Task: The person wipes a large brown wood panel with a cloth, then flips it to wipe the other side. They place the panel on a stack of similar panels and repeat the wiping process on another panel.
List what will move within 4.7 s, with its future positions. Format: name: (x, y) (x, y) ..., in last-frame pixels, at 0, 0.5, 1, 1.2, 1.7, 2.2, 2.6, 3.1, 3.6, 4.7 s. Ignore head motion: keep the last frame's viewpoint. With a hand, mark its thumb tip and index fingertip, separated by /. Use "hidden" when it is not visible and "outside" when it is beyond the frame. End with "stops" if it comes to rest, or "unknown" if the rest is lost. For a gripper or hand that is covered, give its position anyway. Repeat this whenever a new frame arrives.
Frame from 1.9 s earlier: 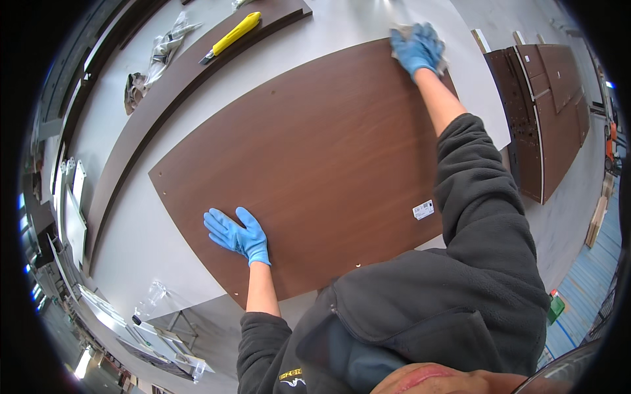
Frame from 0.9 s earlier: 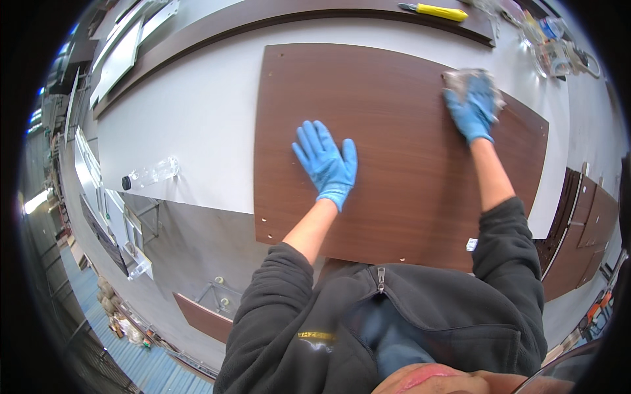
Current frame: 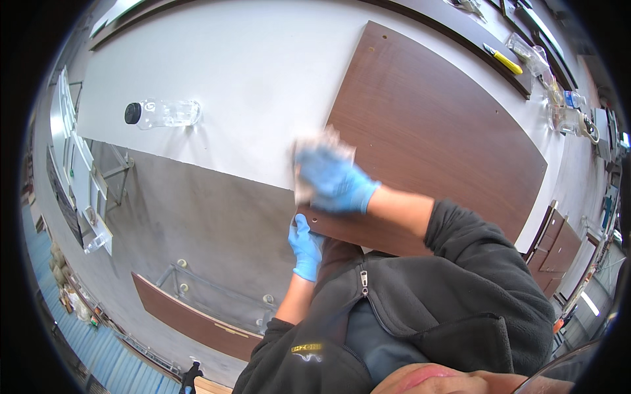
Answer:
large brown wood panel: (444, 158) (425, 170) (425, 157) (427, 164) (428, 172) (428, 173) (430, 184) (430, 185) (433, 184) (433, 168)
stained beige cloth: (321, 163) (381, 43) (442, 140) (420, 121) (392, 229) (353, 213) (309, 192) (319, 194) (324, 198) (494, 257)
left hand: (297, 214)/(303, 208) (298, 211)/(308, 204) (271, 216)/(293, 203) (272, 219)/(297, 208) (266, 217)/(292, 200) (267, 212)/(296, 196) (265, 210)/(294, 193) (268, 211)/(303, 195) (268, 211)/(302, 195) (279, 197)/(283, 191)
right hand: (313, 185)/(306, 159) (354, 56)/(366, 34) (422, 150)/(437, 132) (391, 134)/(405, 116) (380, 250)/(374, 230) (342, 240)/(338, 216) (297, 225)/(292, 197) (314, 225)/(307, 198) (321, 228)/(314, 202) (487, 250)/(500, 251)

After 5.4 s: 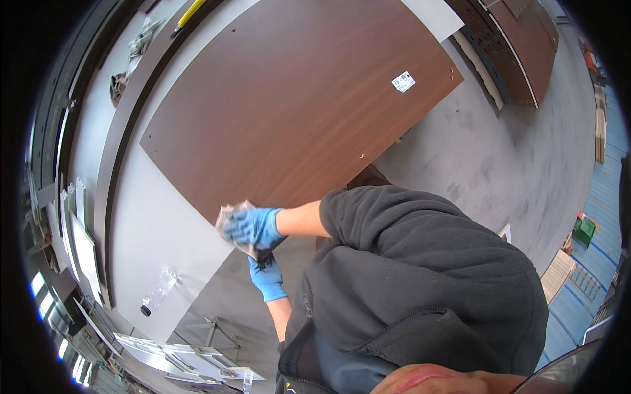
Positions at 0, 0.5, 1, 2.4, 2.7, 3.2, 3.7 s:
large brown wood panel: (301, 98) (297, 104) (298, 95) (307, 96) (288, 117) (299, 111) (292, 85)
stained beige cloth: (237, 227) (442, 57) (228, 237) (177, 118) outside (426, 0) outside
left hand: (248, 256)/(251, 245) (248, 259)/(252, 249) (254, 261)/(256, 253) (255, 268)/(257, 256) (249, 272)/(253, 260) (245, 266)/(250, 253) (274, 235)/(287, 221)
right hand: (251, 239)/(236, 234) (431, 52)/(443, 46) (244, 250)/(229, 245) (192, 148)/(178, 138) outside (427, 20)/(423, 5) (361, 17)/outside

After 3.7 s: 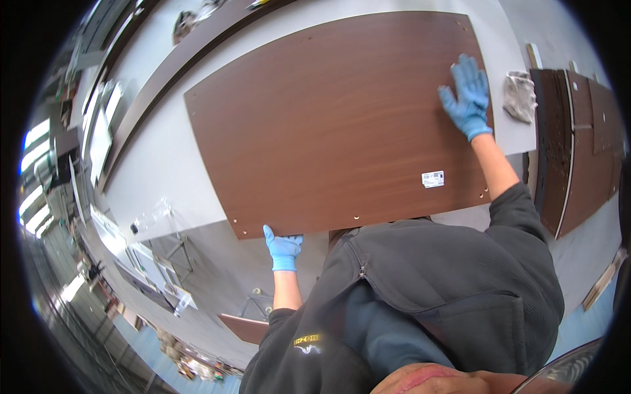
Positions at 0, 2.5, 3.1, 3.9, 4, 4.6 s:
large brown wood panel: (340, 118) (257, 103) (320, 130) (354, 133) (353, 131) (340, 134)
stained beige cloth: (520, 97) (520, 97) (520, 97) (521, 81) (522, 86) (453, 76)
left hand: (263, 225)/(280, 216) (196, 191)/(208, 179) (228, 211)/(245, 209) (234, 208)/(245, 208) (234, 208)/(245, 208) (235, 207)/(250, 203)
right hand: (442, 88)/(454, 66) outside (288, 27)/(313, 20) (497, 52)/(532, 59) (505, 74)/(535, 86) (454, 85)/(468, 68)

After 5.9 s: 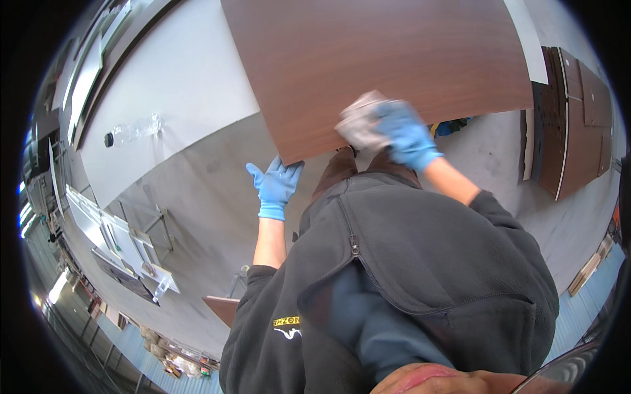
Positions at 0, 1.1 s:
stained beige cloth: (366, 120) (534, 96)
left hand: (245, 164)/(287, 150) (260, 154)/(267, 150)
right hand: (386, 135)/(376, 123) (524, 93)/(532, 94)

